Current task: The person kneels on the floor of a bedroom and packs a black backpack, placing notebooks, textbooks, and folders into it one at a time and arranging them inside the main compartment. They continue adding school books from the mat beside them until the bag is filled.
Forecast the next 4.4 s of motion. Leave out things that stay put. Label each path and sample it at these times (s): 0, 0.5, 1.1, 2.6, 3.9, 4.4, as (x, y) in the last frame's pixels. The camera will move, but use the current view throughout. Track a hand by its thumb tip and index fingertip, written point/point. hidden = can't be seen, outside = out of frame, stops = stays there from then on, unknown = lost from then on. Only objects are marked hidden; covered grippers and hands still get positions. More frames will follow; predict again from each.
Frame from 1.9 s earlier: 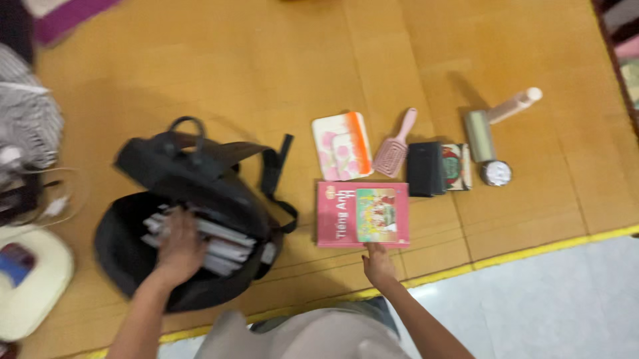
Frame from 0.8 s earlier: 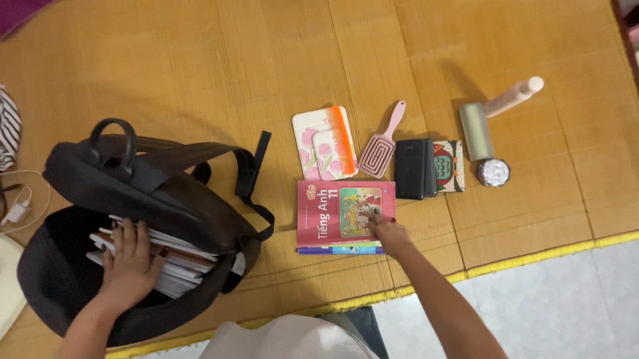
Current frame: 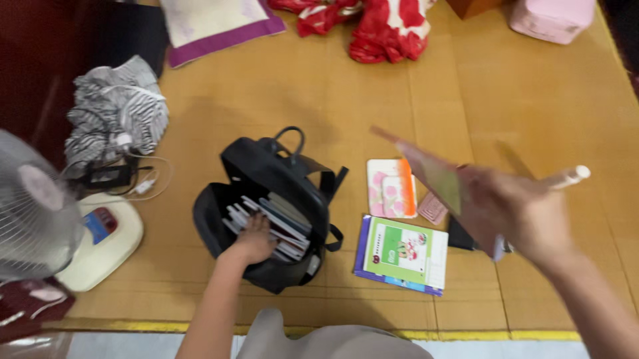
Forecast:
pink Tiếng Anh 11 textbook: (444, 189) (328, 180) (277, 195) (255, 217) hidden (274, 227)
left hand: (277, 241)/(264, 215) (274, 246)/(274, 236) (284, 249)/(288, 230) (281, 248)/(281, 236) (255, 248)/(251, 217) (243, 255)/(232, 217)
right hand: (478, 196)/(470, 173) (384, 117)/(378, 100) (265, 142)/(258, 133) (275, 228)/(275, 217) (377, 287)/(371, 280) (406, 282)/(414, 260)

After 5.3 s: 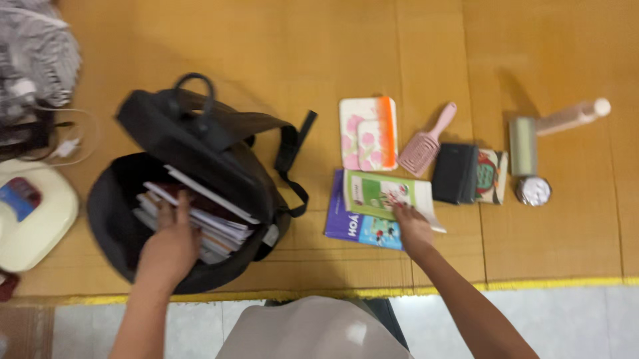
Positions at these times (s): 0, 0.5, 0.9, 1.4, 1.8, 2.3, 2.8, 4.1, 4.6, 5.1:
green notebook: (389, 197) (413, 158) (220, 146) (194, 163) (181, 179) (200, 189) (180, 188) (211, 202) stops
purple Hoá Học 11 textbook: (367, 221) (367, 221) (367, 221) (367, 221) (367, 221) (367, 221) (367, 221) (367, 221) (367, 221) (380, 208)
left hand: (197, 231)/(178, 192) (203, 224)/(227, 207) (224, 210)/(238, 198) (226, 207)/(236, 193) (231, 208)/(236, 192) (226, 216)/(238, 199) (227, 213)/(238, 197) (236, 197)/(220, 169) (219, 212)/(188, 183) (216, 214)/(185, 186)
right hand: (405, 220)/(395, 204) (423, 222)/(425, 202) (269, 196)/(267, 183) (239, 191)/(234, 181) (230, 193)/(219, 175) (183, 170)/(181, 155) (253, 215)/(206, 181) (341, 228)/(333, 220) (411, 238)/(425, 239) (399, 228)/(405, 234)

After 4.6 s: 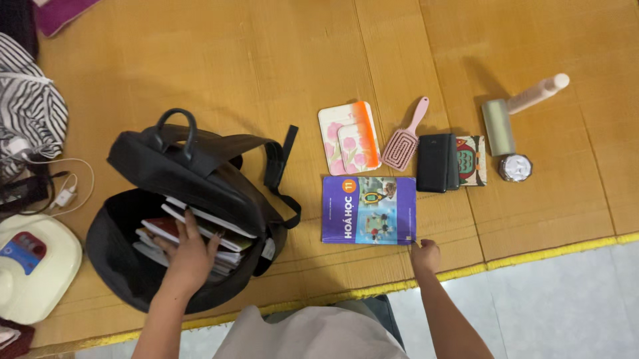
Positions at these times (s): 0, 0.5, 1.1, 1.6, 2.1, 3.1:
purple Hoá Học 11 textbook: (368, 210) (367, 210) (368, 202) (269, 166) (88, 246) (121, 245)
left hand: (218, 235)/(184, 212) (214, 237)/(182, 215) (233, 228)/(198, 205) (233, 228)/(220, 211) (240, 227)/(221, 214) (235, 232)/(218, 214)
right hand: (408, 232)/(422, 231) (395, 224)/(402, 229) (406, 210)/(406, 198) (421, 179)/(426, 164) (211, 184)/(195, 165) (197, 213)/(179, 200)

